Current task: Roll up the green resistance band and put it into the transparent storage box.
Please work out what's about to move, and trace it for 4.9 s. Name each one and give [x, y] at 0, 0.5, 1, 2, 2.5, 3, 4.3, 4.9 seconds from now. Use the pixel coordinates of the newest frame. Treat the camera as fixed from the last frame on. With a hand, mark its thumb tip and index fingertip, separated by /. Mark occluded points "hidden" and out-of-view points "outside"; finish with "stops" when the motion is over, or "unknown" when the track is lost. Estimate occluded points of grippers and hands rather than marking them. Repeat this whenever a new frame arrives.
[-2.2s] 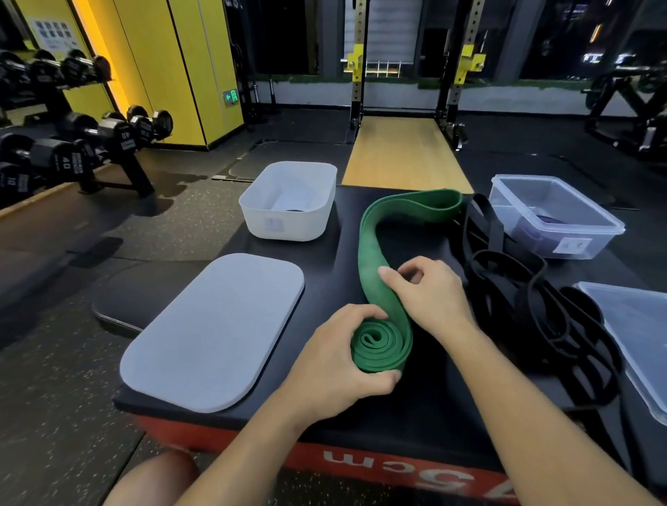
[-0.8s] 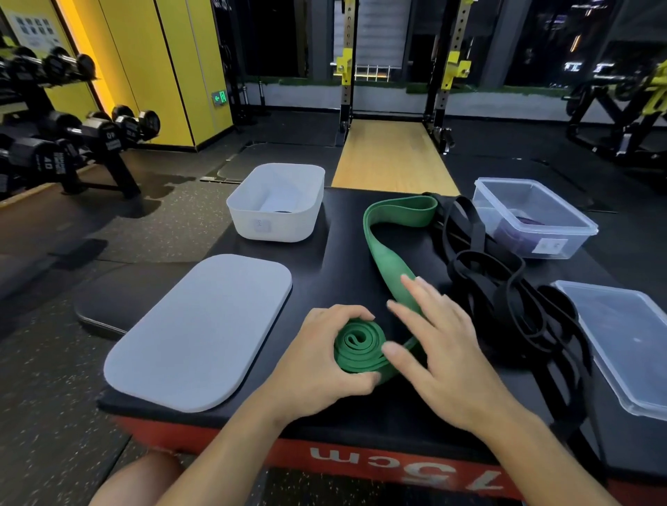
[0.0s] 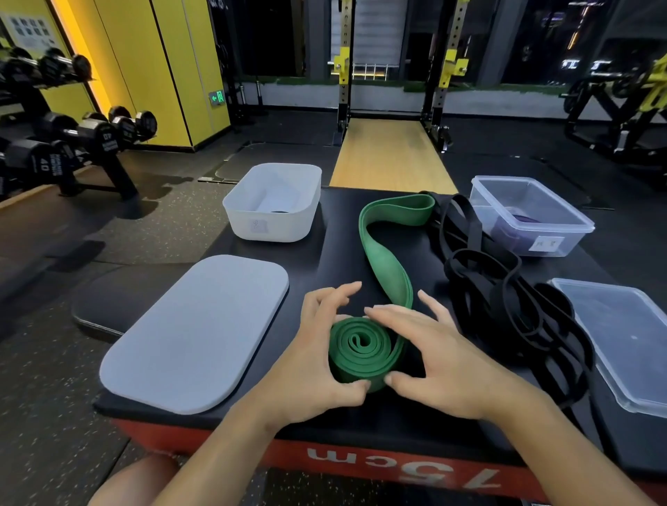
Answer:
green resistance band: [368, 336] [378, 327] [373, 335] [367, 325] [372, 331] [371, 326] [365, 321] [378, 323]
left hand: [367, 385]/[363, 288] [351, 361]/[365, 319] [371, 345]/[367, 318] [375, 346]/[357, 305] [367, 343]/[355, 307] [373, 339]/[355, 298] [374, 337]/[349, 295] [375, 330]/[357, 296]
right hand: [385, 372]/[364, 303] [374, 379]/[375, 314] [360, 391]/[373, 312] [339, 369]/[383, 324] [376, 376]/[364, 297] [348, 371]/[385, 319] [338, 363]/[367, 301] [366, 368]/[376, 280]

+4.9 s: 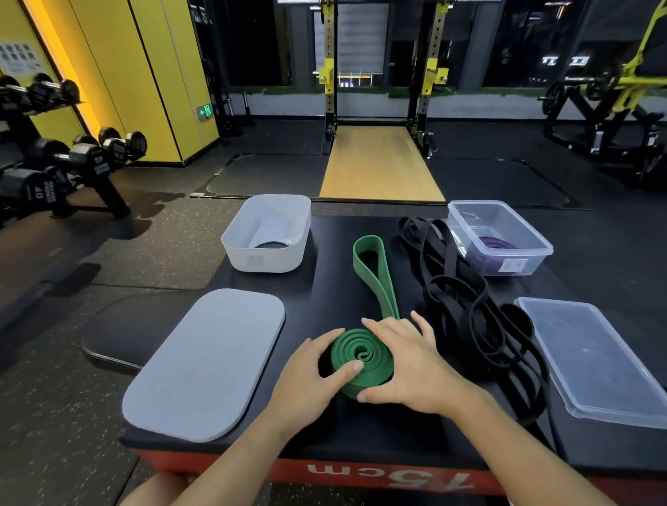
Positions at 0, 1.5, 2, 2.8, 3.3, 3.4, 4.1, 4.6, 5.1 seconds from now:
left hand: [361, 361]/[345, 327] [355, 352]/[357, 330] [356, 354]/[358, 334] [354, 364]/[332, 323] [356, 361]/[337, 324] [356, 360]/[337, 323] [359, 371]/[339, 330] [354, 365]/[336, 323] [359, 375]/[339, 330]
right hand: [355, 395]/[362, 313] [340, 381]/[372, 334] [377, 394]/[369, 317] [354, 394]/[359, 310] [357, 398]/[361, 328] [351, 398]/[368, 334] [382, 386]/[362, 310] [373, 396]/[366, 320] [362, 408]/[371, 335]

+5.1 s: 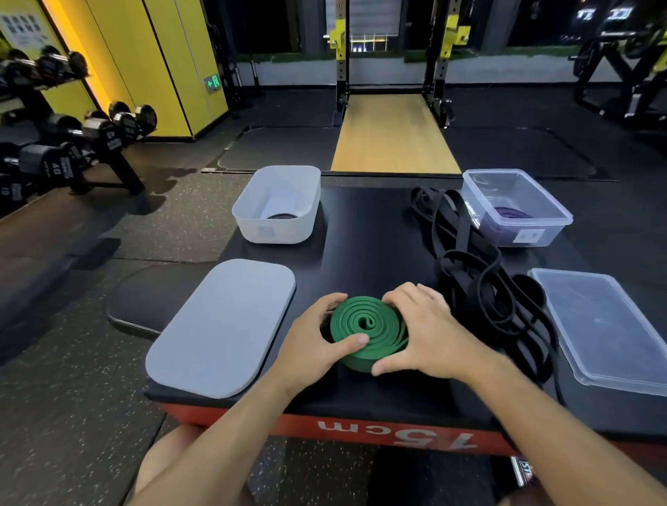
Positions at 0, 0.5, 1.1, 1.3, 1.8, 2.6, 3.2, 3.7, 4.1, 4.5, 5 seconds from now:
left hand: [367, 340]/[348, 298] [365, 338]/[350, 299] [366, 339]/[351, 301] [366, 338]/[349, 300] [368, 339]/[352, 300] [363, 341]/[362, 304] [371, 340]/[356, 296] [371, 341]/[359, 297] [372, 343]/[351, 283] [373, 342]/[356, 293] [373, 340]/[362, 293]
right hand: [369, 370]/[380, 303] [406, 331]/[402, 276] [411, 331]/[377, 306] [390, 327]/[374, 306] [380, 311]/[361, 307] [376, 325]/[368, 287] [355, 373]/[362, 287] [355, 376]/[361, 283] [347, 364]/[349, 288] [347, 369]/[347, 294] [360, 366]/[344, 286]

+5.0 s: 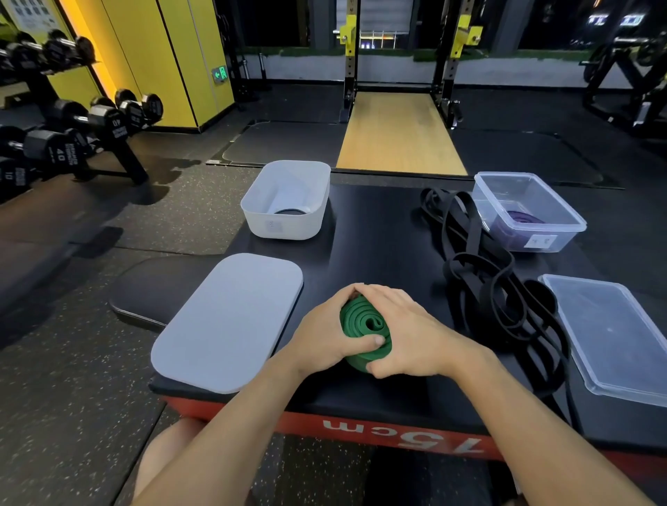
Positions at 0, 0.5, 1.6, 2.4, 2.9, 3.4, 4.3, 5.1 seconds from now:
green resistance band: [366, 329] [384, 323] [397, 311] [443, 277] [515, 225] [529, 190] [508, 189] [509, 187]
left hand: [382, 342]/[372, 293] [398, 328]/[361, 288] [354, 325]/[371, 319] [418, 293]/[417, 280] [490, 219]/[483, 222] [505, 201]/[495, 194] [511, 214]/[499, 195] [514, 224]/[518, 228]
right hand: [369, 367]/[354, 285] [396, 360]/[388, 287] [385, 344]/[413, 287] [425, 306]/[454, 257] [500, 248]/[525, 207] [518, 202]/[540, 176] [497, 200]/[519, 180] [499, 199]/[517, 178]

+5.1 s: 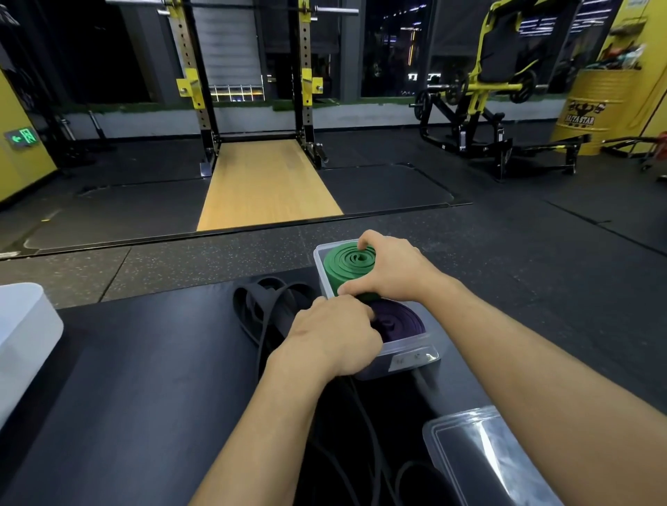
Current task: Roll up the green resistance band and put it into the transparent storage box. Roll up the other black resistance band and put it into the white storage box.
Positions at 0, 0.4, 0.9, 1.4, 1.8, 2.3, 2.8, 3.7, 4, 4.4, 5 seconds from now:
green resistance band: [350, 266] [348, 264] [349, 264] [349, 265] [347, 264] [349, 269] [350, 273] [353, 267] [353, 268] [346, 275] [360, 284]
black resistance band: [344, 417] [344, 417] [344, 417] [344, 417] [344, 417] [344, 417] [344, 417] [344, 417] [344, 417] [344, 417] [348, 503]
left hand: [364, 335]/[377, 328] [362, 331]/[370, 320] [366, 328]/[353, 305] [374, 329]/[363, 307] [374, 332]/[366, 307] [368, 322]/[361, 313] [370, 318]/[355, 303] [359, 299]/[352, 307] [361, 302]/[356, 307] [342, 301]/[334, 290] [206, 461]/[200, 404]
right hand: [340, 288]/[359, 249] [338, 283]/[359, 246] [341, 279]/[358, 246] [344, 282]/[358, 248] [341, 283]/[356, 251] [357, 289]/[363, 263] [355, 290]/[362, 268] [356, 270]/[369, 262] [361, 273]/[355, 262] [354, 272]/[341, 267] [269, 452]/[288, 407]

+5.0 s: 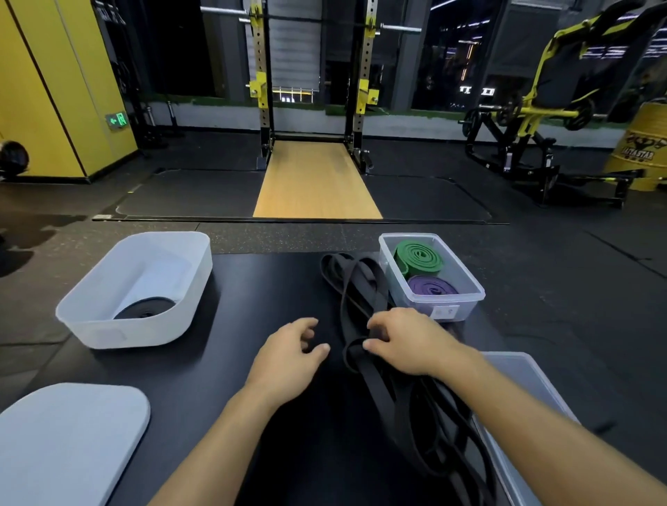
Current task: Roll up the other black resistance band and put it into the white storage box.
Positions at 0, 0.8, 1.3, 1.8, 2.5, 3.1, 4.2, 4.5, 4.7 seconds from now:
black resistance band: [401, 381] [372, 333] [361, 322] [337, 362] [345, 371] [317, 341] [306, 340] [288, 342] [286, 327]
left hand: [325, 340]/[316, 314] [313, 334]/[327, 336] [317, 331]/[324, 331] [202, 297]/[215, 298] [245, 344]/[233, 304] [241, 352]/[237, 327] [206, 387]/[226, 347] [176, 354]/[186, 350] [172, 305]/[169, 306]
right hand: [361, 341]/[368, 325] [318, 344]/[314, 305] [312, 368]/[310, 383] [335, 426]/[344, 379] [417, 395]/[405, 353] [348, 336]/[343, 335] [388, 368]/[385, 372] [367, 377]/[394, 372] [366, 375]/[394, 361]

